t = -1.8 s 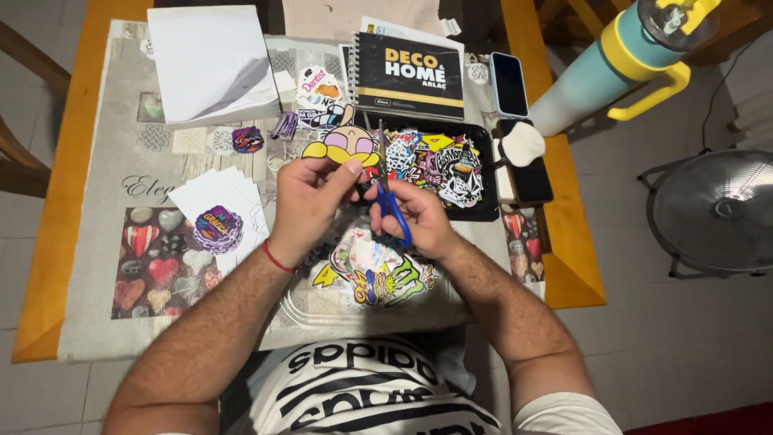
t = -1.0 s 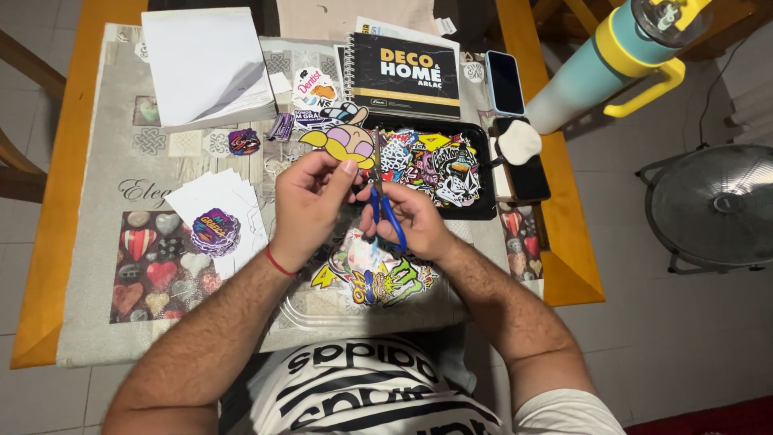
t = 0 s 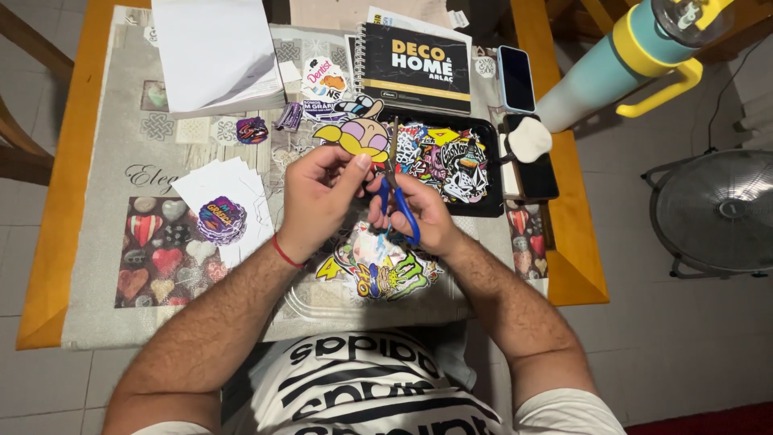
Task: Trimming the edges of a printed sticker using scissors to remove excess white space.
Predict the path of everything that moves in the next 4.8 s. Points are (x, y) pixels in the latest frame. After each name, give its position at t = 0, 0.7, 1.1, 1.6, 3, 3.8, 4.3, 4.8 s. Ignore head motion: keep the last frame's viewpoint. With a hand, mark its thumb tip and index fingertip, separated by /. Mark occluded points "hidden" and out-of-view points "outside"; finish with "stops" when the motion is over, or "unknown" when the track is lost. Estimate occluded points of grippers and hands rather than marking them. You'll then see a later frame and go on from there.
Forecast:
blonde cartoon girl sticker: (359, 132) (354, 130) (356, 129) (357, 135) (367, 143) (358, 151) stops
left hand: (361, 158)/(364, 165) (356, 153)/(355, 169) (352, 154)/(349, 168) (349, 156)/(341, 169) (357, 167)/(350, 178) (359, 168)/(355, 170) (375, 166)/(364, 179) (360, 168)/(351, 180)
right hand: (391, 220)/(370, 186) (389, 220)/(372, 193) (389, 223)/(373, 199) (391, 225)/(375, 203) (401, 229)/(377, 207) (405, 222)/(379, 196) (402, 216)/(377, 188) (397, 213)/(376, 186)

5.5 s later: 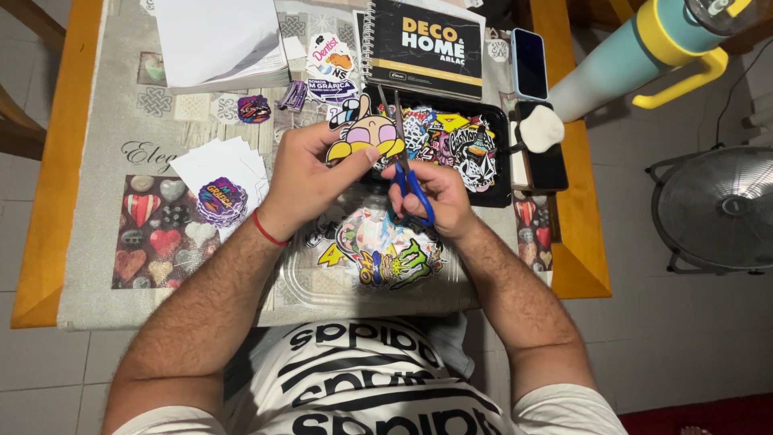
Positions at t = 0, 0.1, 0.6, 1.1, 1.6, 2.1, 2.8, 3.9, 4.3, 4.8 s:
left hand: (368, 148)/(359, 160) (373, 145)/(364, 156) (370, 146)/(362, 153) (368, 136)/(366, 156) (370, 138)/(368, 159) (366, 135)/(364, 158) (359, 135)/(351, 158) (364, 135)/(362, 139) (359, 136)/(358, 139) (360, 135)/(357, 144)

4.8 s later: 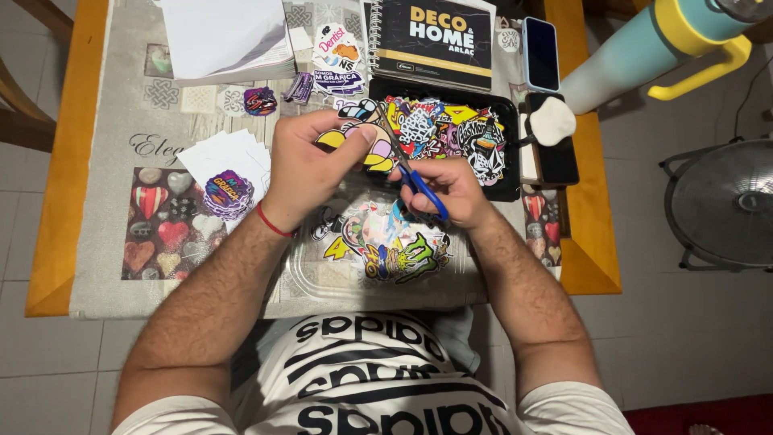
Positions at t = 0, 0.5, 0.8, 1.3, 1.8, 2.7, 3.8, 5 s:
blonde cartoon girl sticker: (361, 134) (362, 137) (363, 138) (362, 140) (362, 142) (372, 155) (379, 148) (380, 156)
left hand: (367, 127)/(364, 136) (363, 129)/(359, 139) (367, 131)/(362, 139) (368, 134)/(365, 141) (364, 138)/(360, 145) (377, 150)/(380, 150) (384, 140)/(376, 128) (379, 138)/(378, 142)
right hand: (409, 203)/(392, 178) (411, 205)/(395, 179) (413, 207)/(397, 181) (417, 206)/(402, 180) (419, 207)/(403, 183) (420, 214)/(393, 192) (419, 202)/(400, 192) (426, 206)/(404, 199)

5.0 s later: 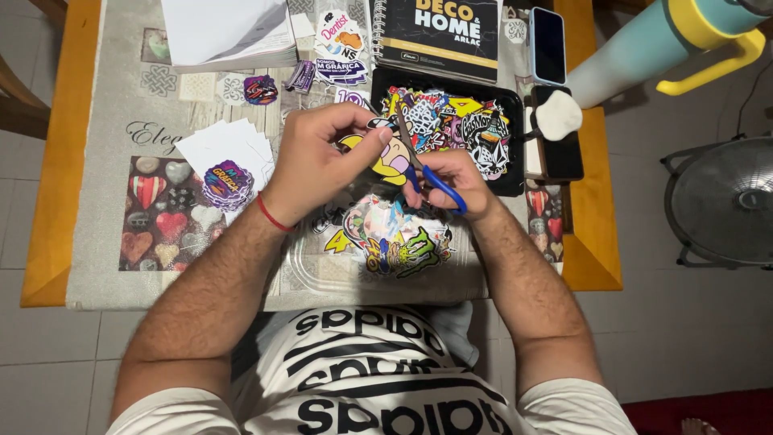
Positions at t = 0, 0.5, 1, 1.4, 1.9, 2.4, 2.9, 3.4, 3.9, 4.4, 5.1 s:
blonde cartoon girl sticker: (383, 149) (382, 150) (400, 144) (405, 144) (407, 141) (408, 139) (406, 139) (411, 142) (417, 143) (412, 144) (408, 143)
left hand: (383, 130)/(382, 134) (380, 128)/(380, 133) (385, 131)/(385, 144) (387, 133)/(386, 143) (388, 131)/(386, 142) (389, 129)/(386, 143) (385, 129)/(383, 141) (394, 134)/(391, 149) (398, 138)/(394, 151) (395, 135)/(389, 151) (390, 133)/(388, 147)
right hand: (429, 200)/(407, 193) (424, 199)/(406, 193) (426, 192)/(396, 174) (428, 193)/(397, 173) (422, 191)/(395, 174) (416, 188)/(396, 173) stops

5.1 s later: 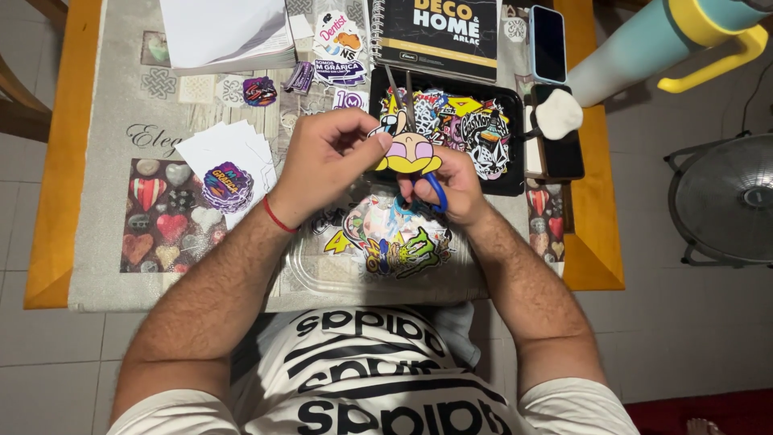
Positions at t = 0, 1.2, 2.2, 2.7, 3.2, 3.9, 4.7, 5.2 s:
blonde cartoon girl sticker: (406, 144) (388, 139) (373, 128) (367, 105) stops
left hand: (388, 134)/(386, 148) (388, 139)/(382, 140) (377, 129)/(372, 131) (358, 100)/(360, 113) (375, 114)/(370, 130) (377, 117)/(366, 119) (371, 112)/(363, 139) (373, 115)/(368, 140)
right hand: (413, 187)/(397, 174) (415, 183)/(397, 150) (411, 183)/(398, 158) (411, 192)/(394, 162) (408, 190)/(393, 159) (407, 191)/(391, 164) stops

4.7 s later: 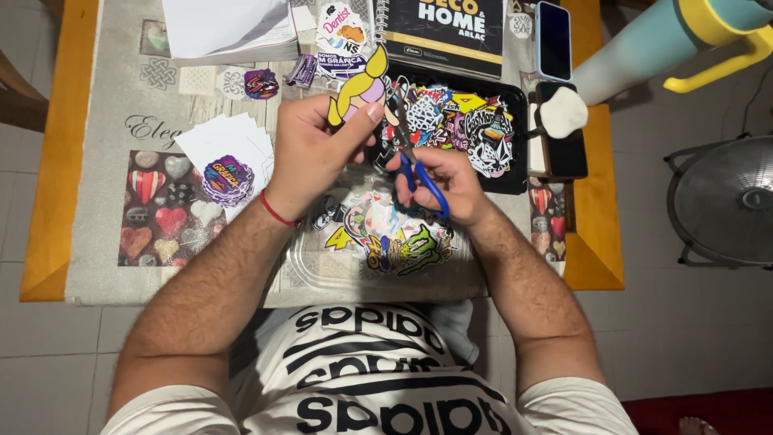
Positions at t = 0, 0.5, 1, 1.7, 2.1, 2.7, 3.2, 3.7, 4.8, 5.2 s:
blonde cartoon girl sticker: (367, 94) (371, 97) (371, 97) (366, 112) (364, 111) (365, 112) (362, 107) (359, 108) (363, 106) (367, 110)
left hand: (377, 107)/(368, 134) (379, 110)/(373, 135) (379, 110)/(372, 137) (392, 126)/(380, 144) (393, 122)/(385, 143) (396, 124)/(388, 144) (383, 128)/(366, 146) (382, 129)/(360, 149) (386, 125)/(375, 140) (387, 132)/(374, 149)

